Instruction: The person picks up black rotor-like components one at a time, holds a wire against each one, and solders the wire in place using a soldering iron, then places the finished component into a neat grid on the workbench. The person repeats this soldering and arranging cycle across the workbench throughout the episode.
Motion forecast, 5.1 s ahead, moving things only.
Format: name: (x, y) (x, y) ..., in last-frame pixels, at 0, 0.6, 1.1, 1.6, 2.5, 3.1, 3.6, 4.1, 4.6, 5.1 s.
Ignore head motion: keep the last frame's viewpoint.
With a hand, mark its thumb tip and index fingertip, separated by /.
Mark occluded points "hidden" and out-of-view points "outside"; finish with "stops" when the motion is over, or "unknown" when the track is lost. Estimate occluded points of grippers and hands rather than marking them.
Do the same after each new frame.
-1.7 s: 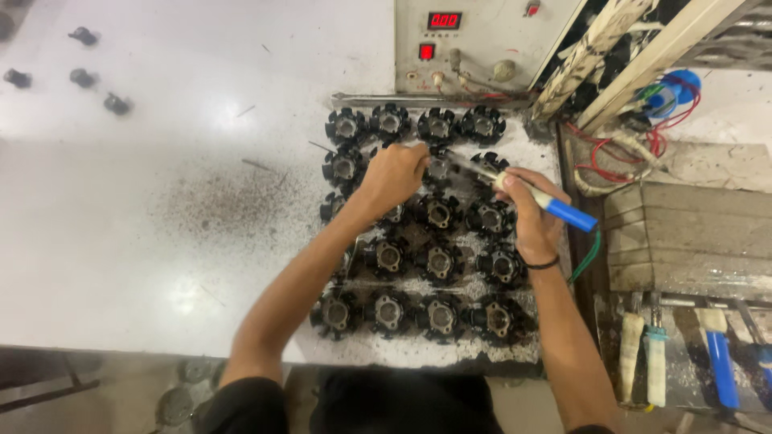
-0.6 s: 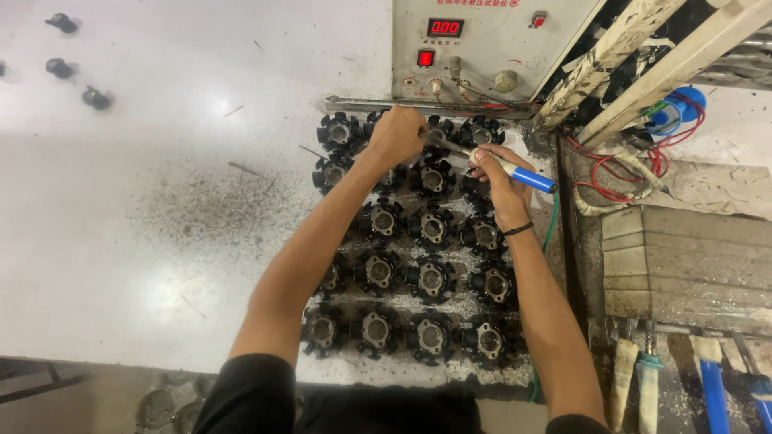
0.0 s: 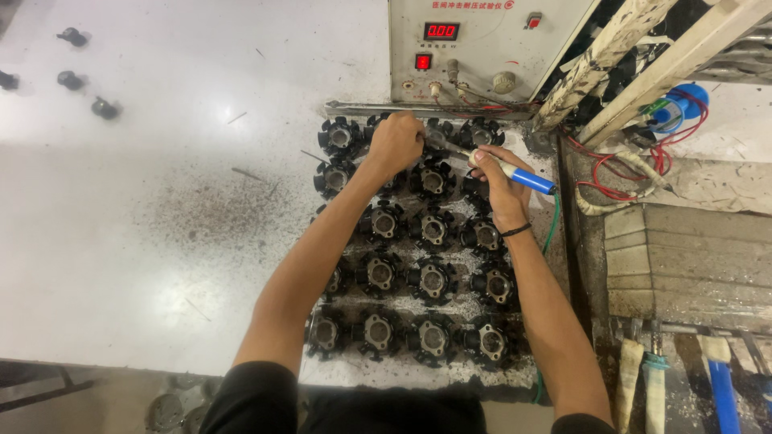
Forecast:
blue and cream soldering iron: (499, 166) (523, 199) (510, 206) (543, 188) (542, 190) (537, 191) (538, 188) (563, 186) (555, 232) (550, 233)
thin solder wire: (422, 135) (416, 164) (420, 178) (436, 163) (465, 136) (469, 135) (470, 135) (471, 128) (468, 176) (473, 175)
left hand: (419, 134)/(424, 134) (412, 162)/(412, 159) (412, 179)/(418, 177) (419, 104)/(426, 106) (459, 134)/(466, 134) (464, 134)/(471, 132) (463, 134)/(468, 134) (466, 138)/(465, 136) (463, 174)/(472, 172) (465, 174)/(473, 174)
right hand: (481, 155)/(480, 147) (497, 182)/(495, 173) (485, 196)/(482, 187) (513, 170)/(513, 159) (533, 172)/(528, 164) (528, 172)/(524, 164) (530, 171)/(526, 162) (554, 167)/(549, 155) (545, 215)/(539, 205) (540, 216)/(534, 206)

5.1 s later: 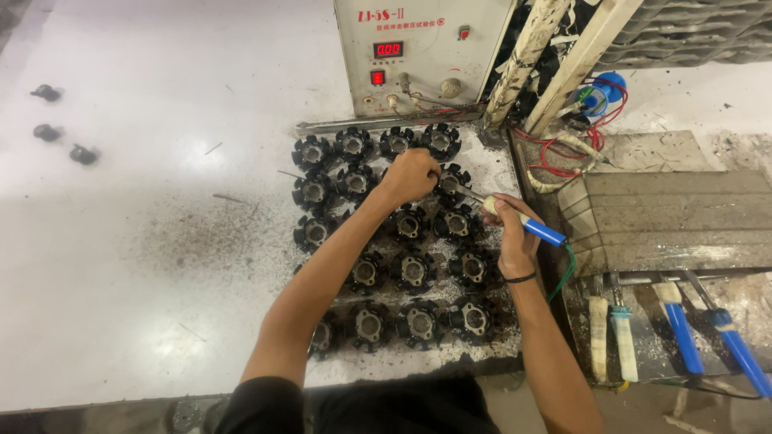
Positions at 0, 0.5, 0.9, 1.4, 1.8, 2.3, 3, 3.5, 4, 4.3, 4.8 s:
blue and cream soldering iron: (513, 216) (514, 218) (512, 217) (508, 220) (507, 217) (512, 217) (519, 271) (516, 270) (516, 273) (513, 273) (509, 272)
thin solder wire: (438, 175) (436, 176) (439, 176) (438, 176) (437, 176) (440, 176) (439, 220) stops
left hand: (430, 175)/(438, 174) (433, 177)/(437, 175) (432, 177)/(439, 175) (434, 178)/(438, 175) (432, 176)/(438, 175) (439, 176)/(438, 174) (433, 220)/(437, 217) stops
right hand: (501, 202)/(495, 194) (503, 203)/(498, 196) (501, 203)/(496, 197) (494, 206)/(491, 196) (496, 204)/(492, 195) (503, 205)/(499, 195) (508, 255)/(504, 244) (504, 255)/(499, 244) (502, 259)/(499, 246) stops

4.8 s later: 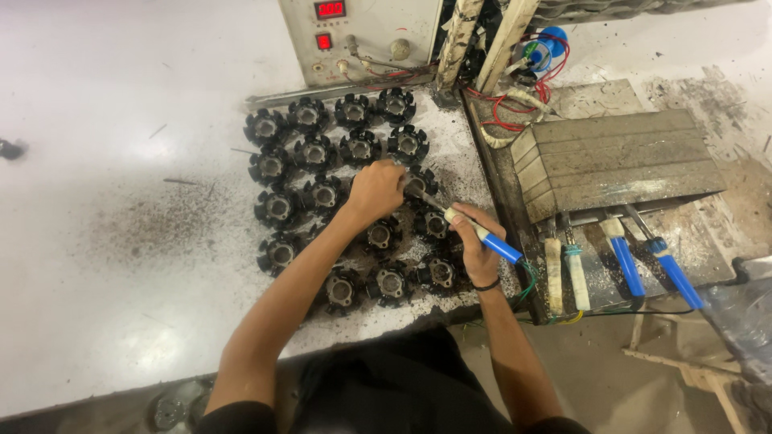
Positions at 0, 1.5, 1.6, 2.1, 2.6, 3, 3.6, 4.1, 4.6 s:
blue and cream soldering iron: (470, 227) (491, 214) stops
left hand: (398, 183)/(400, 181) (416, 275)/(413, 266) stops
right hand: (461, 217)/(458, 204) (483, 200)/(479, 189) stops

